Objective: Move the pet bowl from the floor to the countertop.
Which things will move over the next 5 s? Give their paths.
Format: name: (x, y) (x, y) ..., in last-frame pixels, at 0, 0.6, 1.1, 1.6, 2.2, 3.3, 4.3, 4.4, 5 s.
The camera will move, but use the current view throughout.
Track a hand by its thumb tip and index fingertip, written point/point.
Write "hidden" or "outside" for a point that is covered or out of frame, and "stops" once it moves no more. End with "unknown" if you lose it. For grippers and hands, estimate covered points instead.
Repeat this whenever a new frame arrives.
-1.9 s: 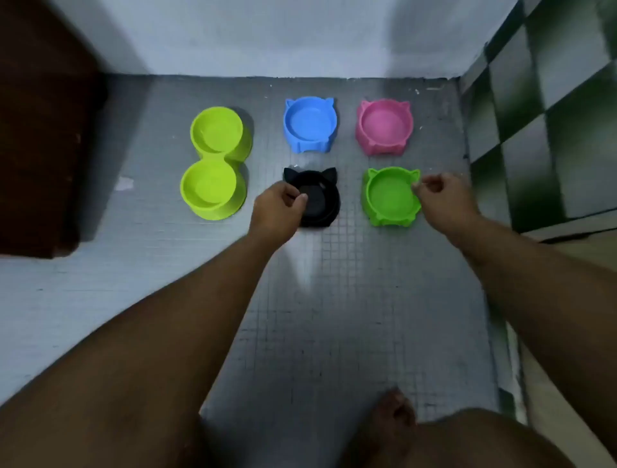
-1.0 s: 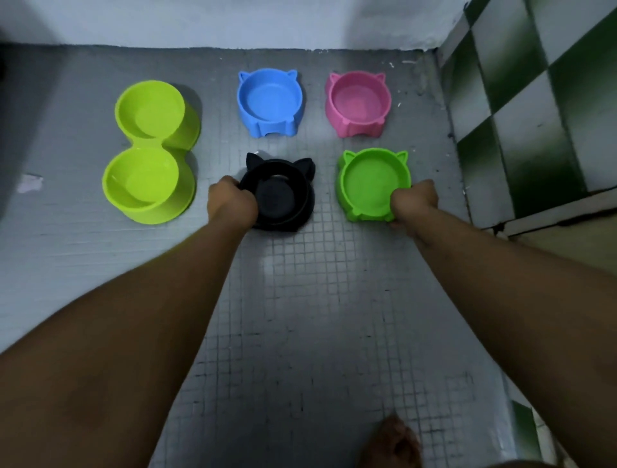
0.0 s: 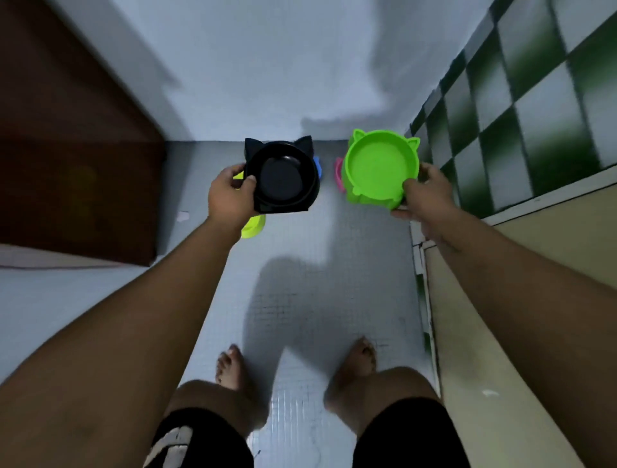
black cat-ear pet bowl: (282, 176) (235, 36) (365, 112) hidden hidden hidden hidden hidden hidden
green cat-ear pet bowl: (380, 168) (528, 34) hidden hidden hidden hidden hidden hidden hidden
left hand: (251, 180)/(247, 170) (122, 19)/outside unknown
right hand: (406, 186)/(409, 166) outside unknown

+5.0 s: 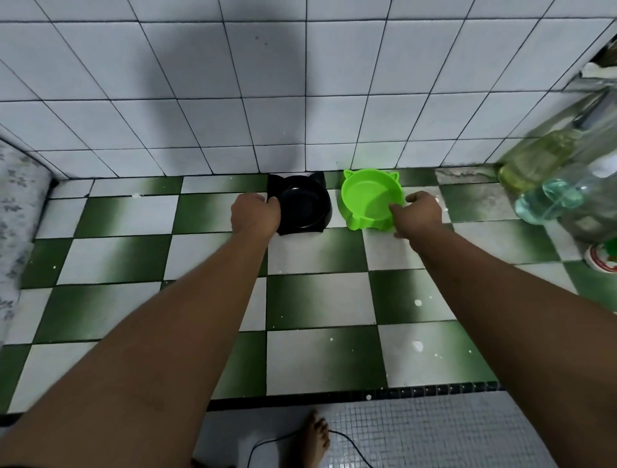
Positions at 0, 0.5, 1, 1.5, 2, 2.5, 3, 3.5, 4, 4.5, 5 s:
left hand: (271, 198)/(271, 208) (253, 222)/(251, 215) outside/(4, 341) outside outside outside outside outside outside outside outside
right hand: (387, 205)/(404, 203) (322, 218)/(337, 202) (90, 329)/(114, 289) outside outside outside outside outside outside outside outside

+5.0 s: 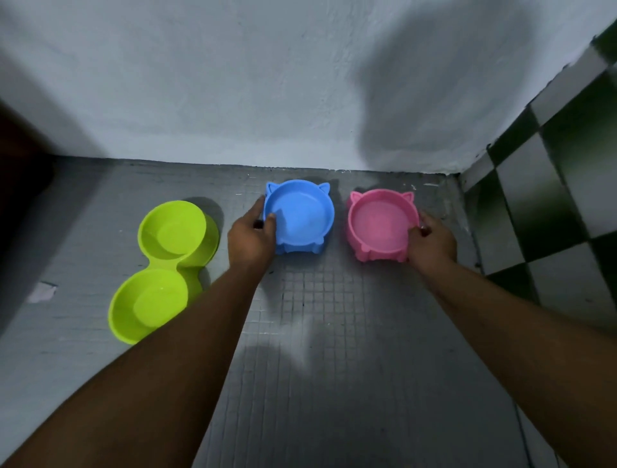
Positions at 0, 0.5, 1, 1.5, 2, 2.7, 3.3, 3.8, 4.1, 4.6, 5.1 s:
blue cat-ear pet bowl: (299, 215) (260, 173) hidden hidden hidden hidden hidden hidden hidden hidden hidden
pink cat-ear pet bowl: (383, 224) (455, 169) hidden hidden hidden hidden hidden hidden hidden hidden hidden
left hand: (272, 213)/(264, 196) (169, 149)/(177, 123) unknown
right hand: (413, 225)/(415, 208) (543, 181)/(546, 139) unknown

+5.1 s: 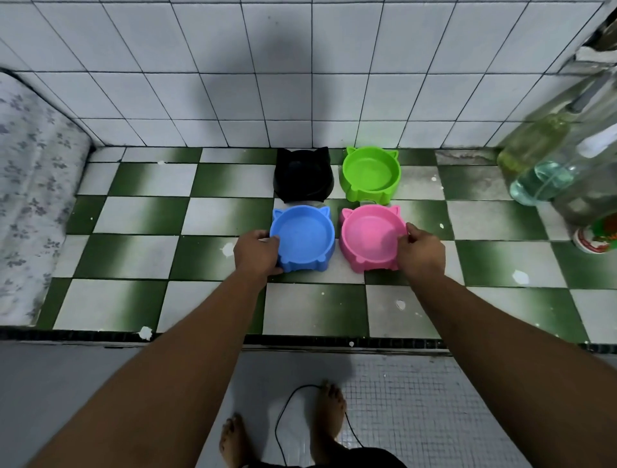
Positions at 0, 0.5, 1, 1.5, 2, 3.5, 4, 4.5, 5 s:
left hand: (277, 237)/(270, 235) (275, 237)/(267, 234) (268, 227)/(257, 219) (126, 269)/(123, 265) outside outside outside outside outside
right hand: (407, 233)/(407, 225) (403, 244)/(407, 233) (392, 216)/(397, 213) (193, 241)/(198, 223) outside outside outside outside outside

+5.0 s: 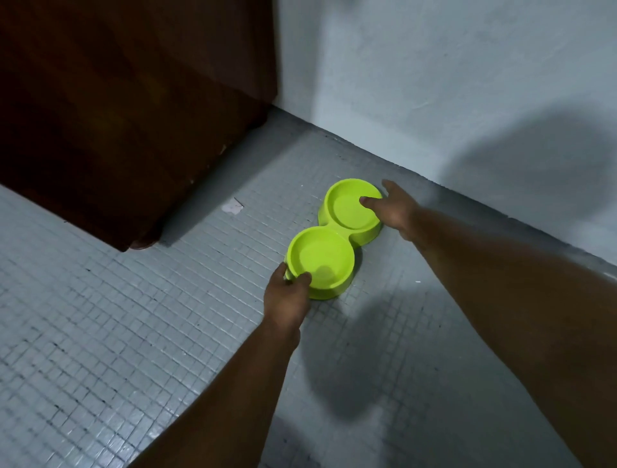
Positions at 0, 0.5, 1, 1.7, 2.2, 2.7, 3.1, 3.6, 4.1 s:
lime double pet bowl: (335, 234) (337, 236) (347, 194) hidden hidden hidden hidden hidden hidden
left hand: (306, 272)/(289, 261) (286, 257)/(278, 253) (241, 210)/(241, 202) unknown
right hand: (359, 196)/(382, 183) (380, 183)/(379, 192) (440, 111)/(434, 123) unknown

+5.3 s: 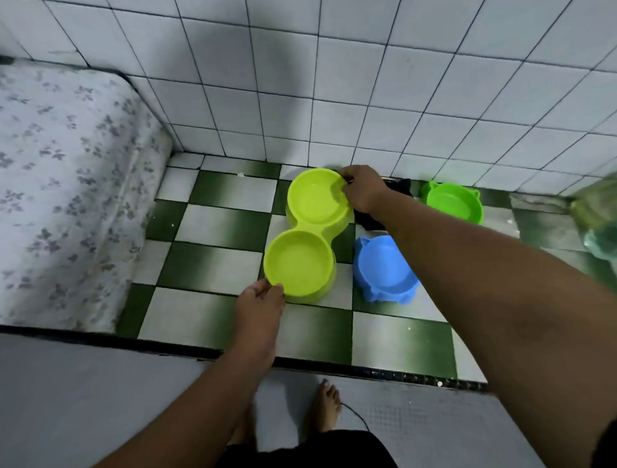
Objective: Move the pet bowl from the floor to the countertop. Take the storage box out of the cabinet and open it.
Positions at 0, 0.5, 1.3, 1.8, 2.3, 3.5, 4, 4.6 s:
blue storage box with handle: hidden hidden hidden hidden hidden (250, 347) (254, 335) (250, 357)
left hand: (278, 286)/(273, 281) (295, 291)/(292, 282) (291, 285)/(283, 275) (275, 303)/(275, 298) (274, 395)/(279, 398) (225, 331)/(228, 328) (229, 318)/(229, 313) (220, 347)/(221, 342)
right hand: (348, 191)/(338, 179) (337, 189)/(329, 181) (338, 182)/(343, 169) (337, 270)/(343, 261) (337, 405)/(335, 399) (273, 341)/(281, 337) (287, 330)/(287, 328) (288, 354)/(287, 348)

